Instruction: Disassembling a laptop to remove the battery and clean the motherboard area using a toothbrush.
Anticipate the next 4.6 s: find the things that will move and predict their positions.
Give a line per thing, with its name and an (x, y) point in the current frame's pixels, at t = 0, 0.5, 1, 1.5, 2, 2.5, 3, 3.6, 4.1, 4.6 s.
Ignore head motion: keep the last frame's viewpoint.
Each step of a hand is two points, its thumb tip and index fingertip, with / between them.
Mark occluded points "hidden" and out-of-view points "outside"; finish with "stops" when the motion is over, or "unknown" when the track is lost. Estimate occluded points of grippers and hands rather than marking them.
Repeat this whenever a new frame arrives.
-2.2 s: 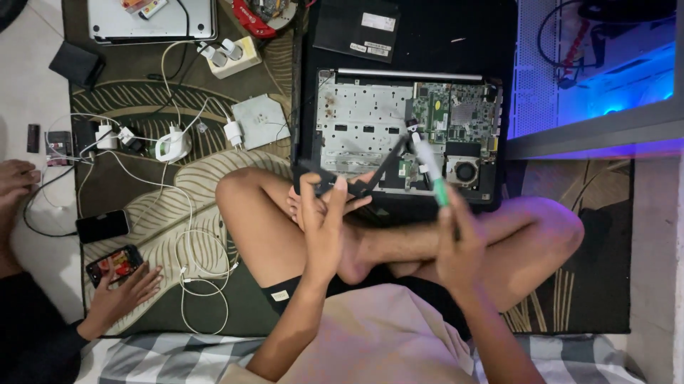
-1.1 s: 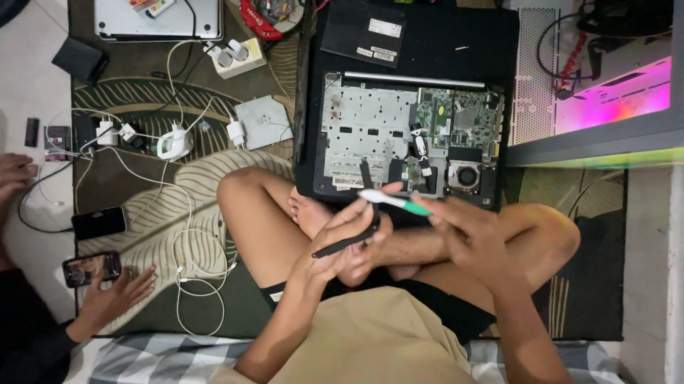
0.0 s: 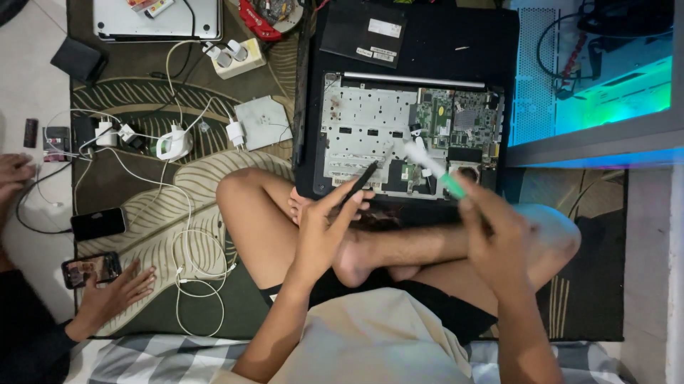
green and white toothbrush: (447, 179) (446, 190) (417, 207) (392, 216) (471, 170) (475, 151) (413, 198) (405, 204) (403, 203) (392, 215)
black plastic bracket: (361, 183) (355, 200) (358, 189) (368, 190) (380, 202) (405, 220) (367, 179) (369, 182) (368, 180) (349, 158)
left hand: (362, 201)/(366, 179) (342, 190)/(344, 184) (357, 192)/(353, 199) (347, 188)/(347, 201) (364, 203)/(364, 199) (402, 240)/(407, 224) (367, 208)/(366, 194) (367, 210)/(369, 190) (374, 213)/(371, 184) (350, 195)/(352, 173)
right hand: (460, 205)/(451, 184) (457, 217)/(452, 189) (426, 232)/(420, 209) (428, 241)/(410, 211) (471, 197)/(468, 171) (443, 179)/(441, 186) (426, 231)/(418, 202) (434, 225)/(433, 211) (420, 228)/(412, 210) (417, 237)/(409, 218)

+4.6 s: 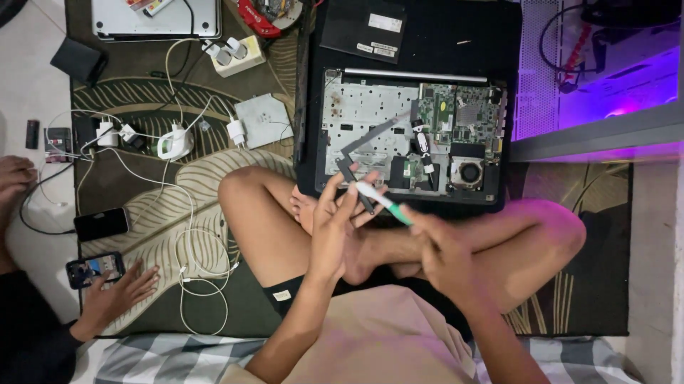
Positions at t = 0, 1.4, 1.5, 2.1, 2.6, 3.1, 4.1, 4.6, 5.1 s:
green and white toothbrush: (394, 209) (545, 211) (549, 223) (487, 175) (467, 166) stops
black plastic bracket: (351, 151) (363, 101) (348, 84) (344, 124) (341, 219) (395, 236) (395, 220) hidden hidden
black computer mouse: hidden hidden hidden outside outside outside outside outside (419, 8)
left hand: (352, 189)/(354, 167) (355, 141)/(364, 125) (345, 97)/(355, 84) (329, 148)/(342, 140) (335, 192)/(347, 190) (382, 233)/(390, 229) (389, 203)/(395, 212) (358, 165)/(366, 185) (350, 174)/(360, 191)
right hand: (420, 231)/(412, 212) (539, 232)/(548, 212) (545, 243)/(555, 225) (488, 198)/(495, 190) (410, 218)/(408, 187) (425, 248)/(418, 244) (407, 141)/(407, 129) outside outside

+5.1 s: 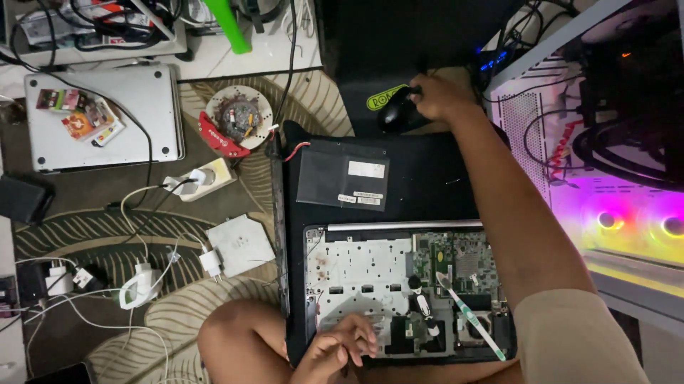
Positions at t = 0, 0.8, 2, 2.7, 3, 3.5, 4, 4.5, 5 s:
black plastic bracket: hidden (348, 367) outside outside outside outside outside outside outside
black computer mouse: (399, 109) (396, 106) (420, 167) stops
left hand: (347, 348)/(360, 362) (339, 347)/(352, 362) outside outside outside outside outside outside outside
right hand: (416, 97)/(414, 85) (413, 94)/(411, 76) outside outside outside outside outside outside outside

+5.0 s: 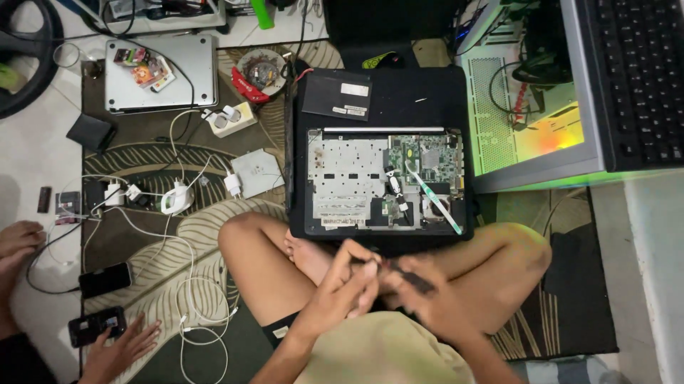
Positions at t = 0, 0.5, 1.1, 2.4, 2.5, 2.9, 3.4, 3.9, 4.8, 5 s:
black plastic bracket: (401, 273) (380, 281) (391, 129) (341, 100) stops
left hand: (369, 268)/(371, 265) (374, 283)/(380, 282) (343, 186)/(350, 172) (348, 186)/(354, 170) (348, 187)/(354, 171) (349, 191)/(356, 177) (348, 186)/(355, 176) (330, 57)/(327, 51) (350, 63)/(333, 65) (358, 59)/(335, 68)
right hand: (399, 293)/(389, 277) (392, 274)/(393, 280) (393, 154)/(400, 158) (446, 145)/(444, 126) (447, 144)/(444, 125) (447, 147)/(444, 126) (444, 145)/(444, 125) (470, 193)/(473, 177) (471, 204)/(471, 186) (473, 203)/(472, 184)

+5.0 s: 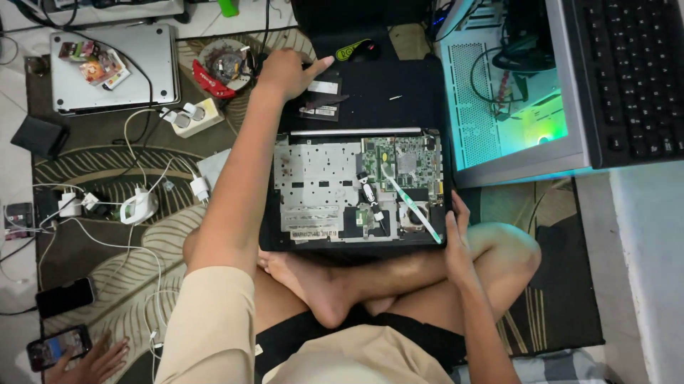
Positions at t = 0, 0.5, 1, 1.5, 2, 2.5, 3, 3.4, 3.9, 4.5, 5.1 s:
green and white toothbrush: (411, 204) (411, 204) (411, 204) (411, 204) (438, 217) (363, 275) (372, 252) (365, 247) (337, 180) (338, 179) (425, 163)
black and white screwdriver: (371, 197) (371, 197) (371, 197) (371, 197) (351, 206) (293, 188) (300, 193) (308, 201) (251, 275) (241, 283) (231, 274)
left hand: (330, 60)/(306, 69) (375, 61)/(353, 69) (362, 69)/(357, 49) (364, 220)/(375, 198) (344, 213)/(351, 200) (273, 206)/(293, 206) (269, 203)/(296, 220) (272, 206)/(297, 226) (224, 279)/(259, 289) (227, 277)/(250, 291) (216, 268)/(240, 285)
right hand: (452, 216)/(452, 194) (452, 215)/(452, 194) (450, 216)/(452, 195) (451, 217)/(456, 207) (450, 242)/(449, 241) (378, 303)/(377, 284) (390, 281)/(383, 261) (378, 282)/(370, 256) (352, 203)/(341, 189) (353, 186)/(345, 181) (442, 192)/(431, 172)

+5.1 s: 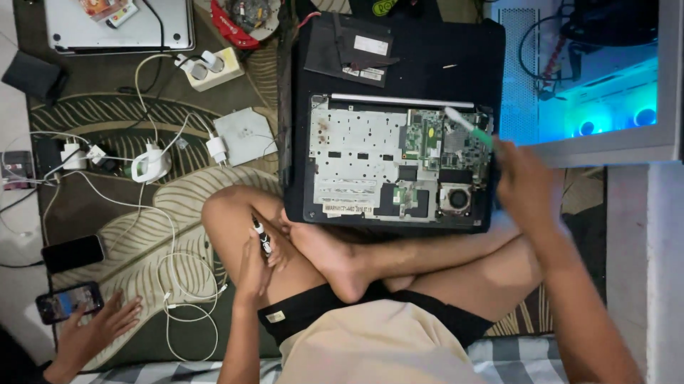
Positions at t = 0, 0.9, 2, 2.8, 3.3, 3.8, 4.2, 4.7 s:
green and white toothbrush: (481, 135) (494, 181) (390, 163) stops
black and white screwdriver: (262, 236) (266, 240) (387, 277) (507, 221) (495, 223) (493, 221) (489, 225) (501, 218)
left hand: (251, 229)/(274, 248) (253, 232)/(276, 251) (387, 296)/(384, 262) (466, 200)/(477, 183) (469, 200)/(474, 184) (467, 197)/(474, 185) (466, 196)/(472, 186) (467, 198)/(479, 187)
right hand: (501, 168)/(492, 145) (511, 223)/(503, 193) (407, 290)/(406, 272) (491, 236)/(540, 219) (476, 225)/(525, 216) (476, 223)/(517, 211) (491, 229)/(502, 223) (478, 224)/(526, 209)

